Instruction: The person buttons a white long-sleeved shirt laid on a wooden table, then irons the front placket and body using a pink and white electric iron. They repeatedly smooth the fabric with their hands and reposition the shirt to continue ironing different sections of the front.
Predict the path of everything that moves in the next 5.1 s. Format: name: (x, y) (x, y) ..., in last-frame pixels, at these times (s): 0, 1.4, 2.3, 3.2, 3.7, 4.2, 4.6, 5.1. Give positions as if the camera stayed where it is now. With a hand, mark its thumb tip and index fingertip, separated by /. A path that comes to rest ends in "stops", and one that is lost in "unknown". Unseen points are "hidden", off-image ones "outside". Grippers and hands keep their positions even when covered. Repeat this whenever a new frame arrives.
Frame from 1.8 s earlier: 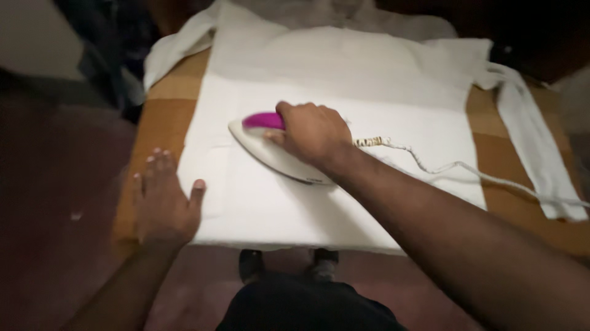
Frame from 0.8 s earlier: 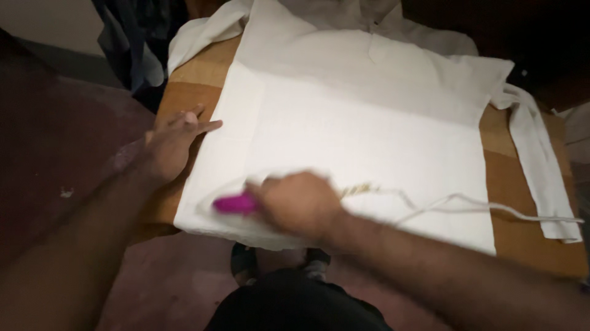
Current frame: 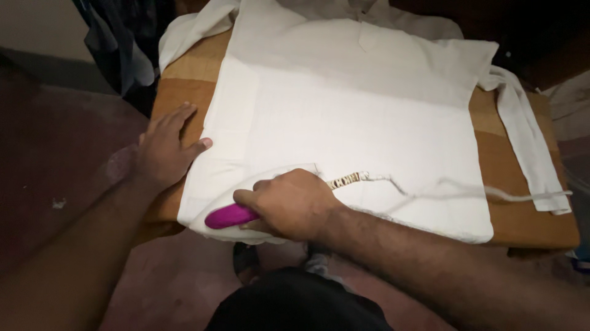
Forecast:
pink and white electric iron: (258, 204) (380, 154) (480, 218) (506, 230) (475, 231) (432, 207) (401, 201) (393, 211)
left hand: (211, 143)/(191, 104) (199, 224)/(153, 185) (244, 180)/(212, 143) (397, 197)/(386, 167) (359, 207)/(346, 165) (317, 225)/(306, 183) (293, 223)/(278, 180) (285, 217)/(266, 174)
right hand: (245, 221)/(254, 200) (366, 139)/(384, 124) (483, 229)/(469, 206) (511, 244)/(505, 221) (477, 249)/(470, 229) (428, 220)/(425, 204) (397, 209)/(391, 194) (385, 213)/(388, 204)

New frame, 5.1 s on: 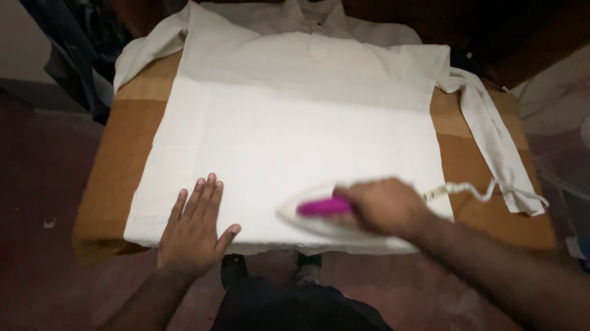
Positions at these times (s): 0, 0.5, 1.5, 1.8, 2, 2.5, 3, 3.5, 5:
pink and white electric iron: (341, 210) (324, 224) (290, 187) (246, 191) (233, 192) (215, 200) (210, 202) (221, 193) (209, 188)
left hand: (237, 225)/(216, 183) (237, 230)/(214, 183) (173, 221)/(130, 187) (163, 235)/(104, 221) (172, 234)/(136, 245) (171, 246)/(169, 259) (173, 250)/(161, 264) (170, 254)/(155, 260) (161, 245)/(150, 247)
right hand: (331, 213)/(339, 203) (320, 239)/(322, 223) (281, 196)/(294, 180) (241, 204)/(251, 180) (226, 205)/(237, 184) (210, 211)/(224, 189) (205, 208)/(211, 182) (217, 198)/(224, 172) (194, 192)/(211, 173)

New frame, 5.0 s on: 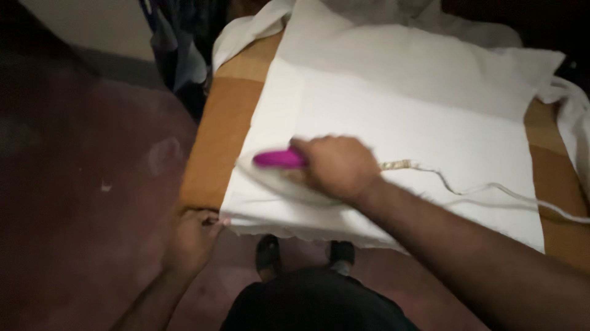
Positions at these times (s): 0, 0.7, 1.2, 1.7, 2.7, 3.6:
pink and white electric iron: (297, 173) (349, 176) (320, 195) (303, 202) (307, 173) (292, 197)
left hand: (229, 219)/(216, 218) (238, 143)/(230, 136) (244, 151)/(230, 135) (221, 139)/(215, 135) (224, 231)/(200, 221) (250, 231)/(247, 220)
right hand: (284, 174)/(298, 158) (337, 182)/(349, 167) (307, 207)/(318, 193) (299, 212)/(295, 196) (298, 177)/(312, 162) (289, 204)/(298, 183)

